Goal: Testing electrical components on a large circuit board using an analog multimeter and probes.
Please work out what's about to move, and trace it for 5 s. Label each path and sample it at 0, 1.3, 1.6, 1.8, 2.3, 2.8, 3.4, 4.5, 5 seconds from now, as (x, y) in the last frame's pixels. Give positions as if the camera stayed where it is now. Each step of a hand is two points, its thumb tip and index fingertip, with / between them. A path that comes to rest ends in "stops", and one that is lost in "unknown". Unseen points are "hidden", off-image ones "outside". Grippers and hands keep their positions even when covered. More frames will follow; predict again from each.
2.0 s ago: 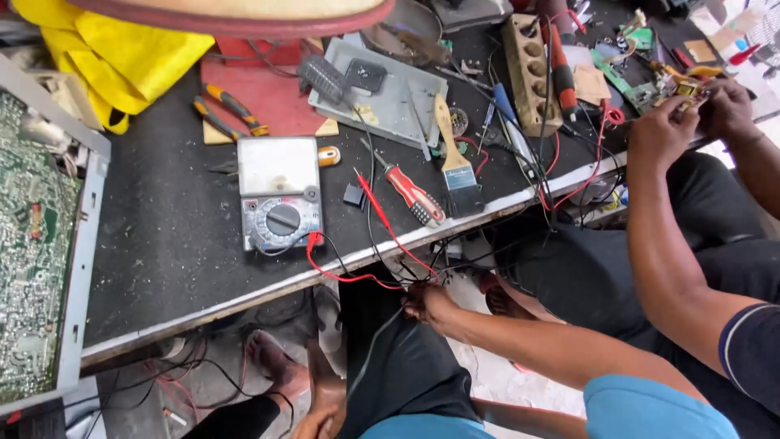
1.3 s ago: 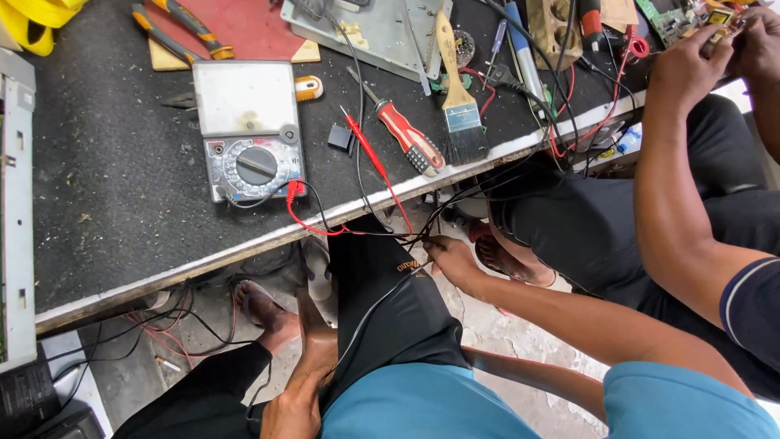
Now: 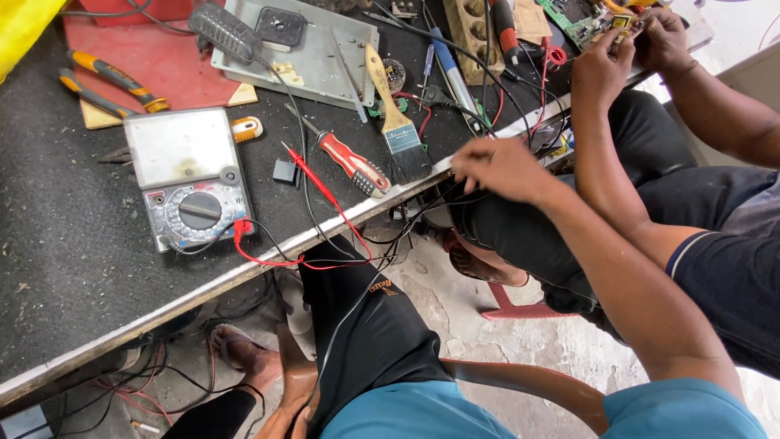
dark grey power cord with plug: (375, 278) (373, 279) (373, 286) (373, 285) (367, 291) (361, 285) (365, 288) (357, 295) (349, 289)
left hand: (309, 403)/(318, 392) (300, 400)/(306, 391) (297, 426)/(304, 411) outside/(295, 428) outside/(284, 433) (264, 426)/(268, 412) (277, 436)/(285, 422) outside outside/(256, 436)
right hand: (458, 164)/(451, 162) (565, 184)/(566, 175) (521, 206)/(519, 196) (520, 173)/(532, 178) (497, 176)/(492, 172) (493, 175)/(491, 178) (472, 190)/(465, 181) (408, 252)/(419, 247) (450, 227)/(456, 234)

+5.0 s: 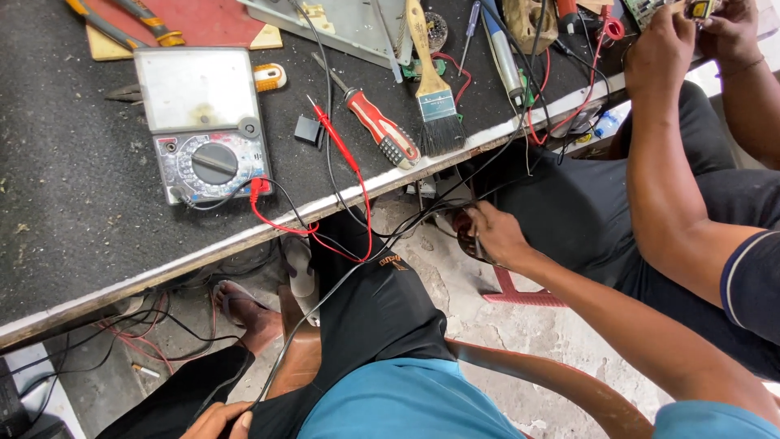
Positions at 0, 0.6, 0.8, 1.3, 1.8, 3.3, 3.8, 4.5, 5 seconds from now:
dark grey power cord with plug: (360, 266) (357, 263) (357, 254) (404, 280) (426, 330) (427, 253) (433, 258) (408, 366) (375, 300)
left hand: (248, 414)/(256, 405) (240, 380)/(232, 341) (346, 284)/(335, 255) (385, 308)/(386, 309) (421, 368)/(424, 354) (409, 243)/(429, 228) (408, 245)/(427, 221) (393, 323)/(414, 310) (401, 283)/(412, 280)
right hand: (470, 211)/(475, 219) (436, 221)/(430, 220) (431, 222)/(431, 219) (447, 243)/(444, 233) (408, 308)/(400, 292) unknown

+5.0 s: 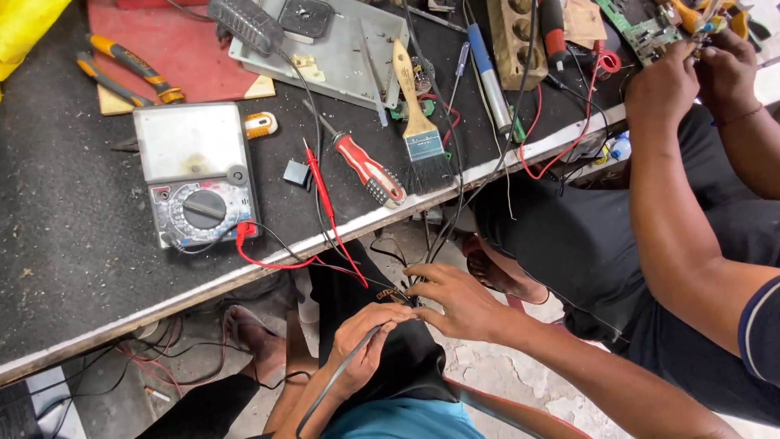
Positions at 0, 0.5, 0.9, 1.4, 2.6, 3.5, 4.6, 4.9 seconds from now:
dark grey power cord with plug: (366, 340) (373, 309) (372, 289) (282, 394) (502, 286) (441, 154) (445, 131) (445, 150)
left hand: (389, 326)/(401, 323) (305, 382)/(322, 371) (328, 327)/(342, 320) (246, 420)/(266, 398) (452, 435)/(472, 406) (409, 335)/(432, 312) (326, 362)/(338, 345) (307, 369)/(312, 348)
right hand: (410, 315)/(408, 299) (426, 287)/(425, 273) (433, 292)/(436, 279) (456, 288)/(440, 269) (538, 152)/(568, 137) (561, 46)/(557, 39) (546, 71)/(568, 82) (539, 65)/(562, 55)

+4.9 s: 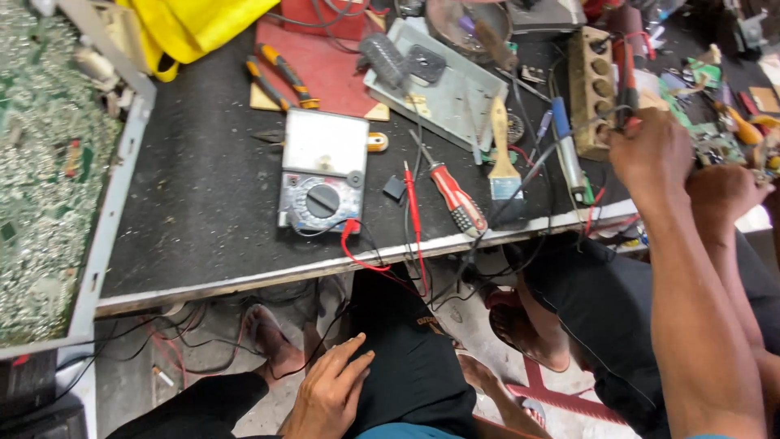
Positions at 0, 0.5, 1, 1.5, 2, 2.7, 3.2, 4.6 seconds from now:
analog multimeter: (323, 171) (316, 171) (307, 175) (291, 284) (285, 305) (265, 223) (226, 133) (208, 186)
red test probe: (412, 200) hidden hidden hidden hidden hidden hidden outside
dark grey power cord with plug: (518, 191) (367, 306) stops
left hand: (364, 370)/(372, 350) (293, 261)/(246, 237) (292, 256)/(244, 233) (250, 304)/(240, 268) (220, 343)/(209, 322) (262, 352)/(244, 295) (286, 411)/(292, 392) outside
right hand: (610, 133)/(631, 128) (327, 204)/(358, 166) (312, 211)/(358, 138) (282, 307)/(319, 251) (261, 317)/(282, 268) (288, 296)/(334, 216) (246, 164)/(269, 128) outside

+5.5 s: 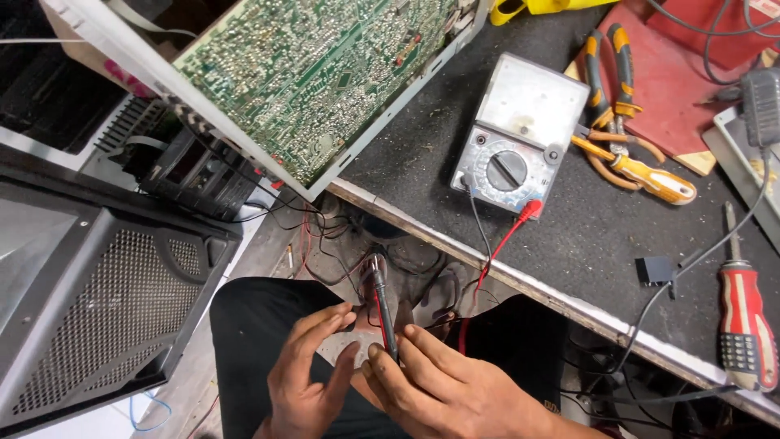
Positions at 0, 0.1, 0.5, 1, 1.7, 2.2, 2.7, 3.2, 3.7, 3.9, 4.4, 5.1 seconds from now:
red test probe: (380, 317) (375, 313) (376, 315) (415, 261) (416, 233) (399, 221) (393, 222) (392, 217) (394, 226) (387, 222) (382, 185) (375, 200)
black test probe: (385, 315) (371, 316) (364, 296) (334, 244) (335, 225) (338, 217) (342, 213) (349, 209) (352, 204) (344, 200) (343, 199) (339, 205)
left hand: (352, 350)/(342, 320) (366, 350)/(352, 324) (370, 329)/(383, 312) (345, 257)/(339, 237) (341, 227)/(337, 212) (346, 223)/(346, 210) (352, 224)/(359, 209) (354, 229)/(368, 204) (362, 221)/(343, 213) (361, 219)/(339, 214) (353, 217)/(359, 221) (355, 215)/(360, 226)
right hand: (387, 394)/(374, 369) (383, 404)/(362, 384) (373, 367)/(375, 356) (433, 310)/(432, 299) (432, 267)/(423, 259) (418, 259)/(412, 240) (405, 259)/(397, 237) (404, 251)/(398, 235) (399, 241)/(399, 241) (384, 228)/(377, 220) (377, 184)/(374, 177) (367, 193)/(362, 195)

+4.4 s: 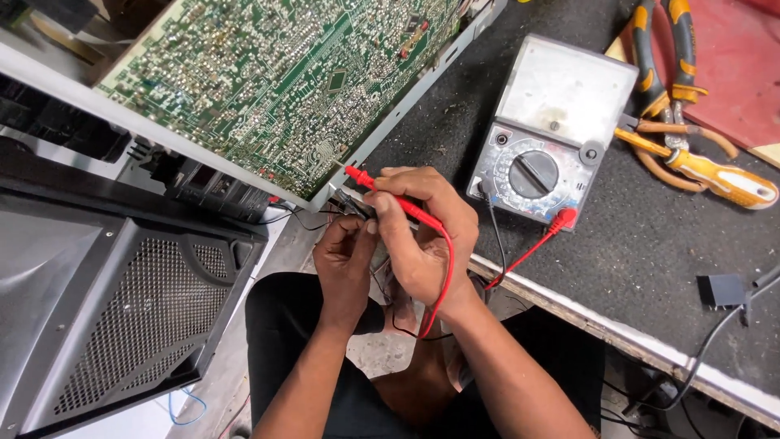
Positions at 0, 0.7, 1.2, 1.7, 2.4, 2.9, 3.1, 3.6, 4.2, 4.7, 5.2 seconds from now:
red test probe: (390, 195) (382, 213) (388, 201) (380, 193) (369, 186) (365, 185) (366, 186) (369, 184) (378, 185) (389, 190) (389, 209)
black test probe: (357, 205) (353, 211) (353, 201) (350, 202) (349, 202) (346, 200) (347, 200) (345, 200) (358, 207) (375, 254) (345, 241)
left hand: (368, 224)/(375, 227) (371, 221)/(376, 232) (372, 224)/(379, 225) (374, 229)/(380, 220) (381, 237)/(375, 225) (373, 227)/(370, 217) (368, 226)/(370, 233) (374, 223)/(374, 222) (376, 225)/(384, 228) (391, 251)/(389, 258) (360, 253)/(368, 259)
right hand: (384, 195)/(381, 186) (372, 206)/(367, 208) (369, 201)/(369, 192) (370, 194)/(364, 177) (360, 195)/(351, 175) (359, 194)/(349, 174) (357, 193)/(350, 174) (363, 193)/(357, 174) (370, 189)/(365, 174) (385, 196)/(393, 180) (381, 218)/(379, 211)

